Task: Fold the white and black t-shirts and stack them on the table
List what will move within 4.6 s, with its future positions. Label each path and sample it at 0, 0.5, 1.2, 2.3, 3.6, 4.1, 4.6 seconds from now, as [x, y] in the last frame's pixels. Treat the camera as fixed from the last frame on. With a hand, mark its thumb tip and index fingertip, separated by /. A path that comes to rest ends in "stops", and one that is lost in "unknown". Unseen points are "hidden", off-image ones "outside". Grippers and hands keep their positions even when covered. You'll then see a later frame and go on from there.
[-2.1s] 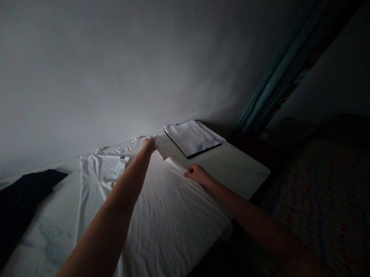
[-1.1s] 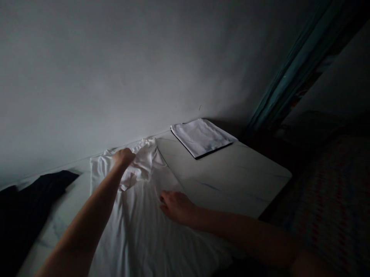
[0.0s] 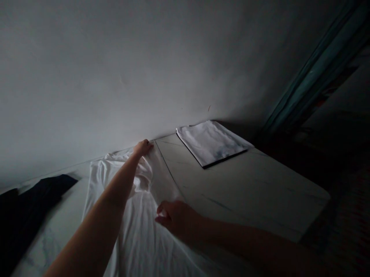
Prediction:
white t-shirt: [139, 219] [138, 219] [141, 213] [142, 208] [133, 244] [128, 257] [128, 242]
left hand: [151, 144]/[149, 145] [140, 165]/[135, 167] [130, 168]/[127, 164] [143, 148]/[142, 149] [175, 261]/[179, 254] outside outside

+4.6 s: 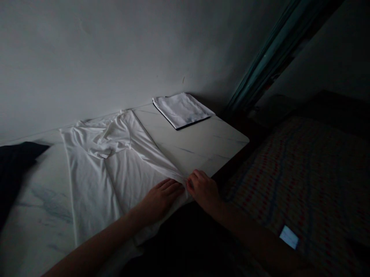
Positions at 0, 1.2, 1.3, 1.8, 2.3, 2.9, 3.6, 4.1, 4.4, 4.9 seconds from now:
white t-shirt: [117, 177] [118, 179] [119, 180] [120, 179] [121, 185] [124, 180] [123, 177] [123, 176] [122, 179] [123, 180]
left hand: [174, 200]/[187, 191] [153, 186]/[158, 184] [154, 182]/[158, 180] [157, 197]/[156, 197] [146, 162]/[148, 161] [129, 148]/[135, 147] [104, 133]/[101, 133] unknown
right hand: [189, 179]/[189, 182] [173, 187]/[167, 188] [172, 174]/[164, 174] [165, 180]/[159, 167] [159, 189]/[159, 189] [152, 166]/[152, 166] [138, 162]/[131, 151] [141, 170]/[132, 156] [149, 185]/[139, 168] [165, 210]/[171, 205]

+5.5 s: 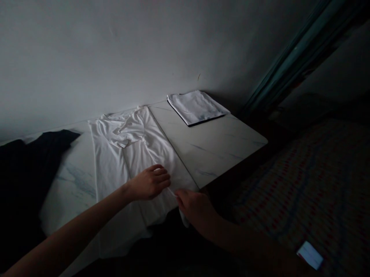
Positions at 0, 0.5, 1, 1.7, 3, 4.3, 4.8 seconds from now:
left hand: [167, 185]/[168, 185] [144, 142]/[138, 145] [144, 145]/[143, 149] [145, 142]/[142, 145] [167, 174]/[167, 175] [144, 142]/[148, 141] [144, 139]/[148, 138]
right hand: [180, 198]/[177, 199] [169, 147]/[170, 144] [167, 142]/[166, 142] [159, 182]/[160, 178] [164, 175]/[164, 176] [166, 187]/[166, 184] [161, 159]/[159, 159]

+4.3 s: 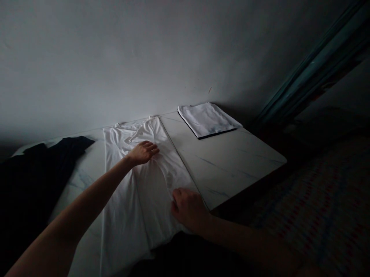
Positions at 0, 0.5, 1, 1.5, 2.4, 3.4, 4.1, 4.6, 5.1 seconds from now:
white t-shirt: [146, 178] [147, 177] [146, 174] [146, 176] [144, 170] [145, 174] [146, 177] [143, 175] [146, 172]
left hand: [154, 152]/[158, 151] [154, 150]/[158, 149] [172, 192]/[168, 171] [131, 136]/[127, 135] [126, 141]/[126, 142] [126, 152]/[129, 150] [136, 154]/[137, 155] [134, 142]/[137, 138] [141, 136]/[141, 131]
right hand: [173, 203]/[173, 199] [170, 172]/[168, 172] [168, 160]/[165, 149] [156, 153]/[154, 150] [148, 123]/[146, 123] [136, 155]/[135, 152] [146, 149]/[142, 149] [149, 149]/[144, 146] [147, 139]/[145, 135]

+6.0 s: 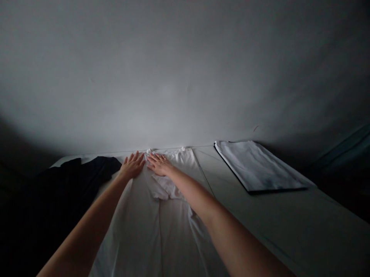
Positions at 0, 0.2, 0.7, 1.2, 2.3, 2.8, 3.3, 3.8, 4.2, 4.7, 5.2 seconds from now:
white t-shirt: [165, 215] [166, 218] [170, 227] [176, 249] [182, 256] outside [182, 268] outside [175, 244] [177, 250] [182, 255]
left hand: [143, 163]/[143, 155] [152, 161]/[151, 153] [176, 182]/[180, 173] [194, 243]/[205, 230] outside outside unknown
right hand: [147, 166]/[147, 158] [167, 156]/[167, 151] [186, 166]/[187, 156] outside/[203, 258] outside unknown

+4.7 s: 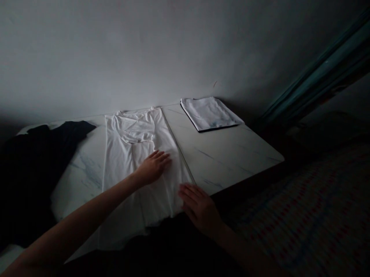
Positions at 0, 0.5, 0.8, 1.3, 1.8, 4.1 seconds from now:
white t-shirt: [140, 162] [142, 162] [142, 165] [143, 164] [143, 166] [141, 141]
left hand: [166, 167]/[173, 163] [170, 207]/[172, 207] [164, 185]/[170, 169] [132, 184]/[132, 167] [115, 232]/[129, 212] unknown
right hand: [182, 205]/[176, 193] [193, 187]/[195, 188] [168, 189]/[169, 167] [149, 185]/[145, 164] [154, 245]/[137, 214] [155, 110]/[155, 113]

